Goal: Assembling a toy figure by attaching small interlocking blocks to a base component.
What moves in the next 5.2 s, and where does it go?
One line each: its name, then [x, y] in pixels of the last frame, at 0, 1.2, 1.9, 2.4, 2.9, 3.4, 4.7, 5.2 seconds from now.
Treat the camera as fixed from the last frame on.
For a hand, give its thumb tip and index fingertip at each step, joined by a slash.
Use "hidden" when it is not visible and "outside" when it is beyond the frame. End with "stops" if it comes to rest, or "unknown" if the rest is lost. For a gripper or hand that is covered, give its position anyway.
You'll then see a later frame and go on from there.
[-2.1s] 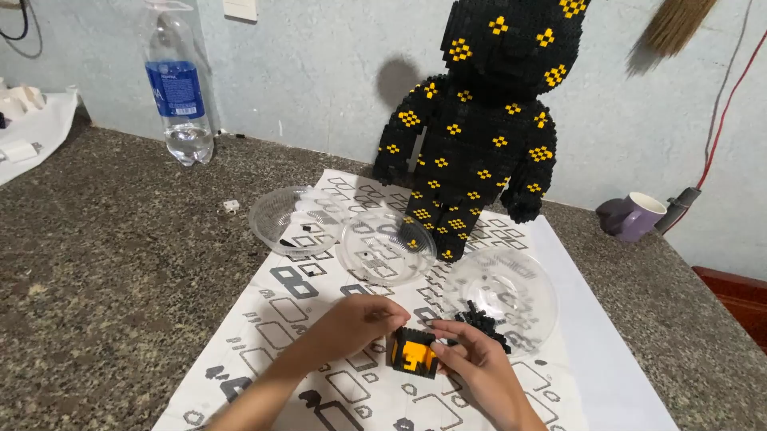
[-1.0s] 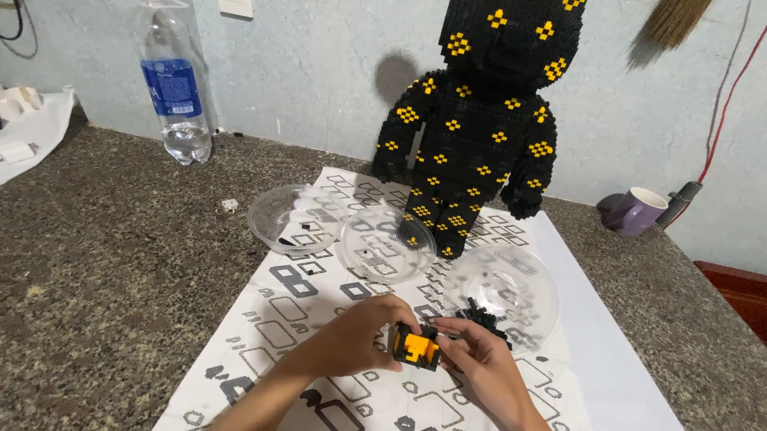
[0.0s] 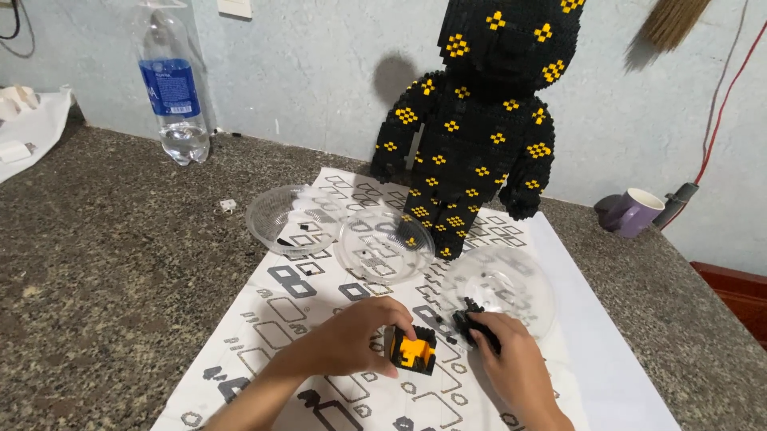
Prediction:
black and yellow block assembly: [413, 351] [414, 351] [438, 322] [444, 331] [421, 330] [424, 336] [417, 356] [415, 357]
left hand: [392, 379]/[408, 339] [392, 382]/[411, 327] [425, 343]/[422, 326] [428, 343]/[431, 303] [414, 332]/[419, 307] [413, 356]/[426, 314] [408, 375]/[426, 339] [402, 382]/[427, 339]
right hand: [474, 332]/[475, 317] [452, 335]/[450, 321] [463, 334]/[443, 313] [459, 333]/[436, 322] [457, 327]/[441, 313] [447, 343]/[434, 319] [454, 353]/[446, 338] [458, 354]/[447, 324]

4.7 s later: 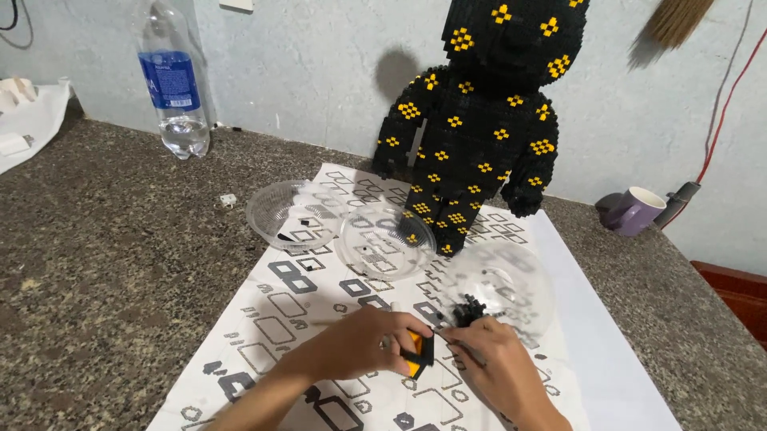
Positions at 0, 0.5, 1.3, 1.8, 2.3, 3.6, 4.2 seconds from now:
black and yellow block assembly: [417, 353] [415, 354] [411, 354] [409, 353] [420, 337] [441, 319] [441, 320]
small black block: hidden hidden [435, 320] [409, 304] hidden hidden hidden
left hand: [408, 372]/[426, 336] [402, 379]/[427, 336] [429, 348]/[429, 331] [411, 315]/[408, 302] [414, 313]/[419, 304] [427, 341]/[429, 332] [435, 354]/[433, 341]
right hand: [453, 351]/[446, 335] [458, 352]/[447, 321] [445, 336]/[441, 313] [406, 390]/[424, 310] [429, 364]/[432, 311] [439, 351]/[450, 299] [437, 354]/[450, 298]

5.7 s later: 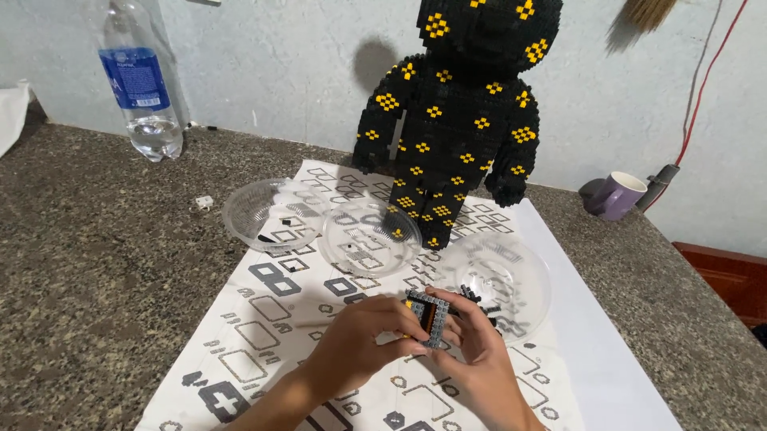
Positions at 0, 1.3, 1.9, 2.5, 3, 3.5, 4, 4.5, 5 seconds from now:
black and yellow block assembly: [425, 317] [422, 320] [421, 320] [417, 321] [408, 333] stops
small white-headed mallet with wooden handle: [326, 323] hidden hidden hidden [364, 312] [390, 308] [390, 304] [409, 328] [394, 334]
left hand: [422, 351]/[419, 339] [414, 351]/[412, 343] [410, 350]/[409, 345] [411, 350]/[407, 341] [365, 328]/[358, 311] [393, 310]/[392, 311] [392, 309]/[395, 309] [416, 336]/[412, 343] [406, 337]/[404, 343]
right hand: [432, 352]/[433, 295] [423, 356]/[426, 298] [420, 355]/[425, 299] [418, 356]/[424, 305] [413, 368]/[421, 300] [418, 361]/[423, 310] [420, 367]/[424, 296] [418, 365]/[419, 302] [418, 370]/[419, 304]

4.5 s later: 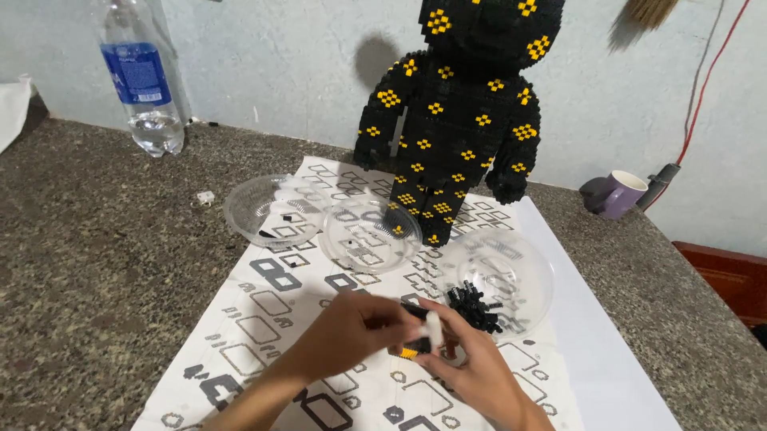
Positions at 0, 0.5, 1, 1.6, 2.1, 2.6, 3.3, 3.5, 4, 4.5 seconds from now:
black and yellow block assembly: [413, 334] [409, 334] [409, 337] [406, 334] [406, 337] [397, 344] [393, 351] stops
small white-headed mallet with wooden handle: [407, 326] [394, 331] [386, 308] [356, 309] hidden hidden [316, 317] stops
left hand: [415, 333]/[411, 341] [405, 335]/[403, 341] [398, 312]/[396, 313] [366, 318]/[373, 288] [391, 325]/[406, 308] [392, 322]/[404, 313] [395, 331]/[401, 320] stops
right hand: [417, 363]/[418, 300] [417, 368]/[419, 302] [416, 362]/[416, 306] [426, 357]/[418, 310] [420, 360]/[414, 311] [501, 295]/[507, 272] [479, 318]/[475, 287] [476, 323]/[466, 294] [483, 321]/[475, 283] [480, 331]/[467, 292]

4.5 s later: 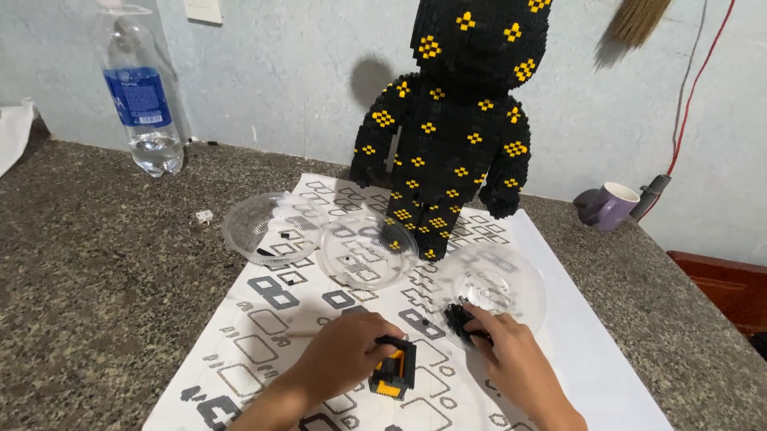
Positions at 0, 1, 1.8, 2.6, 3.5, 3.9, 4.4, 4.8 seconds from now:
small black block: hidden hidden hidden hidden hidden [428, 324] [421, 325] [389, 318]
left hand: [391, 348]/[397, 339] [392, 349]/[396, 343] [393, 345]/[397, 340] [392, 347]/[398, 340] [393, 344]/[396, 336] [411, 351]/[412, 331] [413, 341]/[412, 321] [390, 329]/[393, 311]
right hand: [480, 345]/[467, 306] [465, 348]/[460, 310] [474, 333]/[468, 305] [478, 330]/[475, 302] [480, 326]/[479, 300] [448, 342]/[445, 313] [436, 343]/[433, 321] [399, 416]/[402, 327]

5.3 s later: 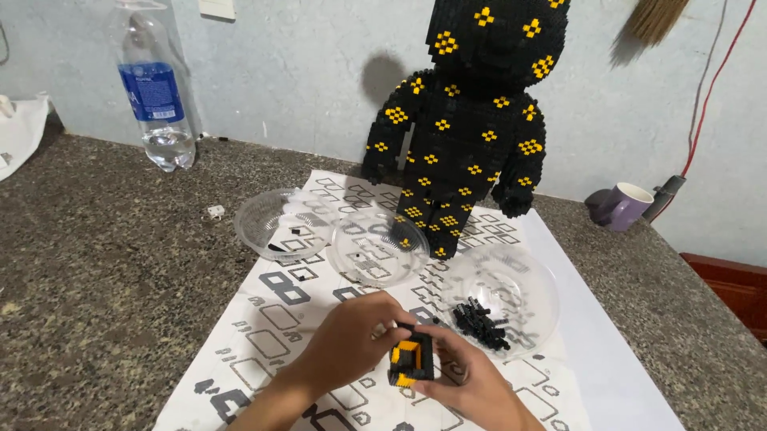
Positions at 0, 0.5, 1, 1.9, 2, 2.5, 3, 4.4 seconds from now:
small black block: [404, 324] [407, 344] [410, 362] hidden hidden hidden hidden hidden
left hand: [405, 333]/[408, 322] [399, 369]/[404, 357] [402, 364]/[405, 357] [392, 347]/[401, 331] [397, 355]/[405, 338] [413, 360]/[406, 352] [415, 349]/[414, 342] [406, 338]/[420, 330]
right hand: [416, 390]/[417, 331] [423, 382]/[420, 328] [423, 382]/[421, 328] [423, 383]/[422, 330] [425, 382]/[425, 325] [435, 355]/[427, 324] [441, 347]/[428, 322] [430, 368]/[420, 333]

